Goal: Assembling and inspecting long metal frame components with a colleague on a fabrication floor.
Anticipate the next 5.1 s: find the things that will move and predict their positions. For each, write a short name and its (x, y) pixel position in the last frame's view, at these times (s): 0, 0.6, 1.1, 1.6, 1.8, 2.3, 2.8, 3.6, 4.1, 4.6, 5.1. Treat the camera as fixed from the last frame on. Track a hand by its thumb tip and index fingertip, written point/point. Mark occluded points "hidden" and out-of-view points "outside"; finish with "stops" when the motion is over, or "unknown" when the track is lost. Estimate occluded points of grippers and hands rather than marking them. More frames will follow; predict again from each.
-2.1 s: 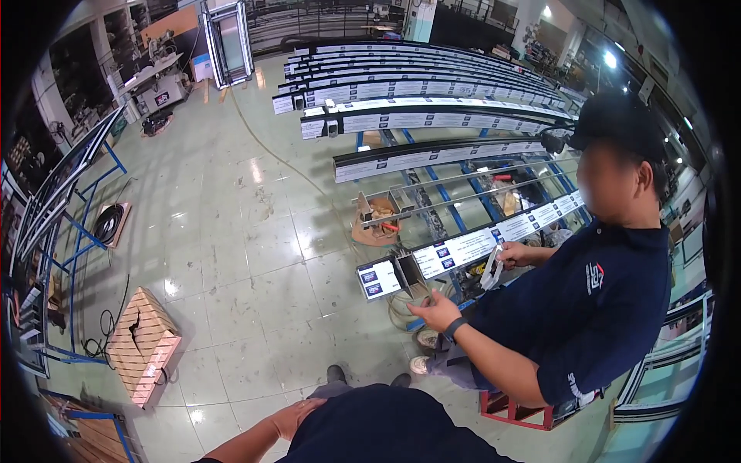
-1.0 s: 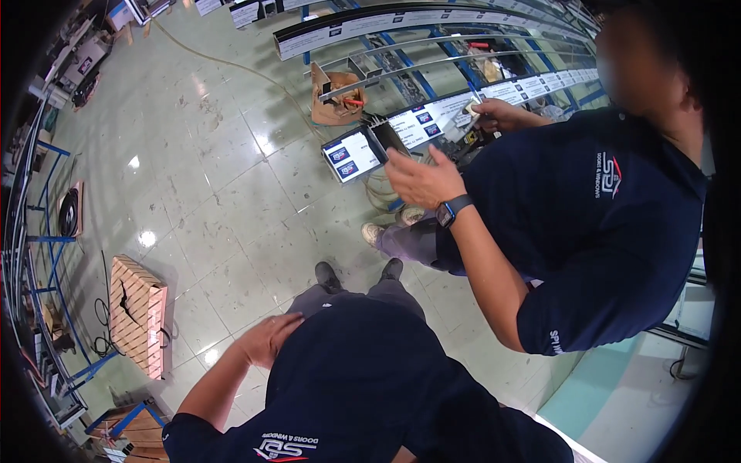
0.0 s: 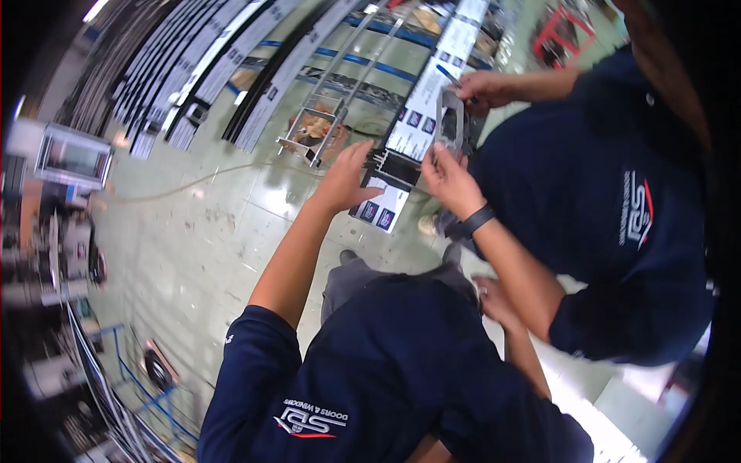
short hollow black aluminium profile piece: (396, 169) (416, 173) (413, 171) (414, 172) (416, 173) (410, 170) (406, 168) (402, 165) (402, 166) (406, 168) (408, 170)
left hand: (387, 192)/(382, 140) (384, 184)/(405, 150) (382, 181)/(396, 154) (387, 179)/(396, 153) (386, 178)/(395, 152) (382, 175)/(395, 151) (381, 174)/(395, 151) (378, 174)/(394, 151) stops
right hand: (459, 240)/(467, 223) (395, 192)/(432, 191) (384, 179)/(440, 202) (399, 190)/(436, 211) (398, 189)/(435, 209) (420, 195)/(434, 208) (424, 194)/(438, 208) (423, 192)/(426, 201) (422, 195)/(422, 202) (410, 199)/(429, 200) (375, 180)/(429, 213)

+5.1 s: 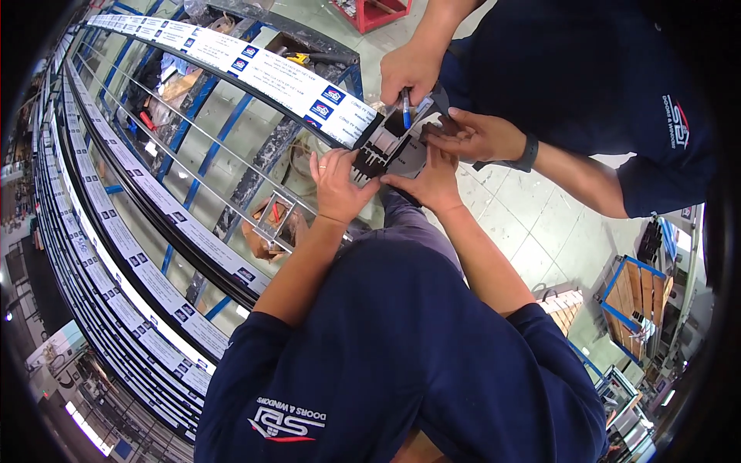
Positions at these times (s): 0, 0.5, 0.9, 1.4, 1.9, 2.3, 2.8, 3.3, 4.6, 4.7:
right hand: (383, 180)/(428, 129) (371, 177)/(420, 123) (372, 177)/(412, 120) (372, 174)/(412, 118) (373, 173)/(418, 121) (374, 176)/(402, 124) (417, 130)/(388, 132) (408, 120)/(370, 145) (386, 196)/(375, 186) (376, 200)/(375, 191)

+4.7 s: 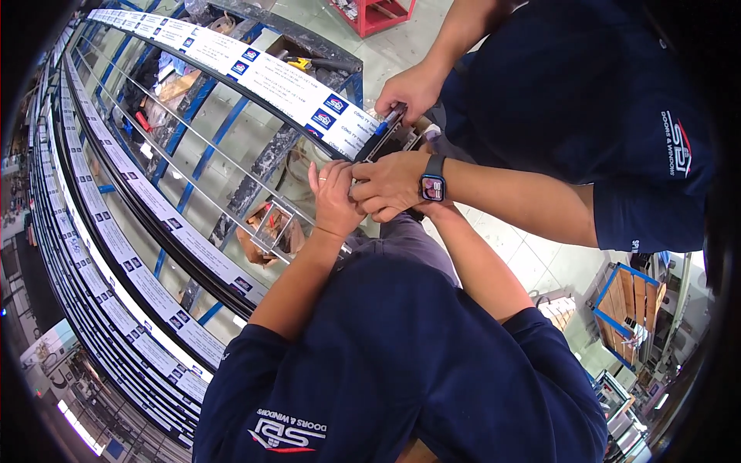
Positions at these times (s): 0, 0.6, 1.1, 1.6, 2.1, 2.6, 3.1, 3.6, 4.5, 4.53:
right hand: (377, 213)/(377, 204) (432, 123)/(376, 147) (394, 155)/(406, 125) (416, 192)/(427, 163) (446, 187)/(451, 178) (469, 242)/(472, 242) (469, 252)/(473, 250) (468, 223)/(472, 221) (401, 128)/(411, 125) (402, 128)/(412, 125)

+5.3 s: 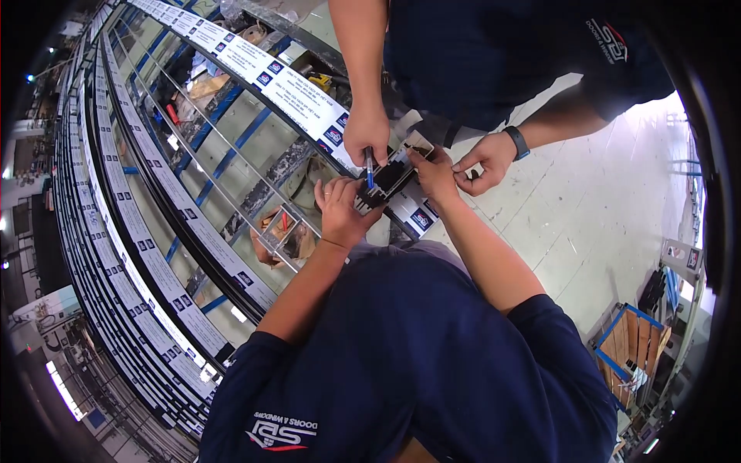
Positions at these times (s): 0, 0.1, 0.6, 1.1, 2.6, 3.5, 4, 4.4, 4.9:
short hollow black aluminium profile piece: (394, 174) (395, 173) (398, 165) (401, 160) stops
left hand: (380, 208)/(362, 183) (381, 208)/(362, 183) (395, 198)/(380, 158) (395, 188)/(398, 153) stops

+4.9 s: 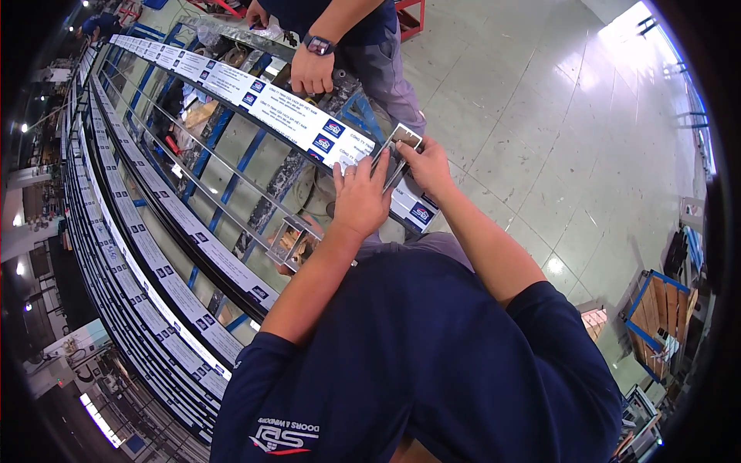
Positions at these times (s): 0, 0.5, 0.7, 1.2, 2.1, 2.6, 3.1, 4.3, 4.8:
right hand: (398, 145)/(403, 147) (401, 150)/(406, 149) (400, 154)/(405, 150) (402, 153)/(406, 148) (401, 154)/(407, 147) (399, 140)/(401, 128) (402, 142)/(405, 130) (402, 150)/(403, 146) (402, 149)/(402, 144)

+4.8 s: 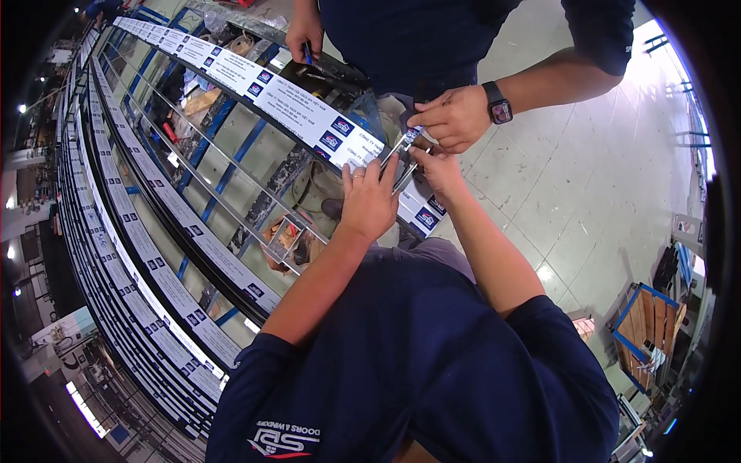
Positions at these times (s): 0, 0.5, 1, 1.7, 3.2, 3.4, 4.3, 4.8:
short hollow black aluminium profile piece: (404, 160) (404, 159) (398, 168) (393, 160) (395, 159) (396, 159) (422, 158) (404, 153)
left hand: (395, 194)/(394, 154) (394, 194)/(395, 152) (392, 196)/(391, 154) (388, 195)/(388, 153) (389, 197)/(387, 154) (389, 197)/(387, 154) (403, 191)/(409, 153) (394, 191)/(395, 152)
right hand: (411, 151)/(411, 146) (409, 151)/(409, 145) (411, 201)/(420, 170) (403, 167)/(415, 163) (403, 150)/(409, 147) (403, 150)/(409, 148) (425, 151)/(423, 150) (414, 147)/(413, 142)

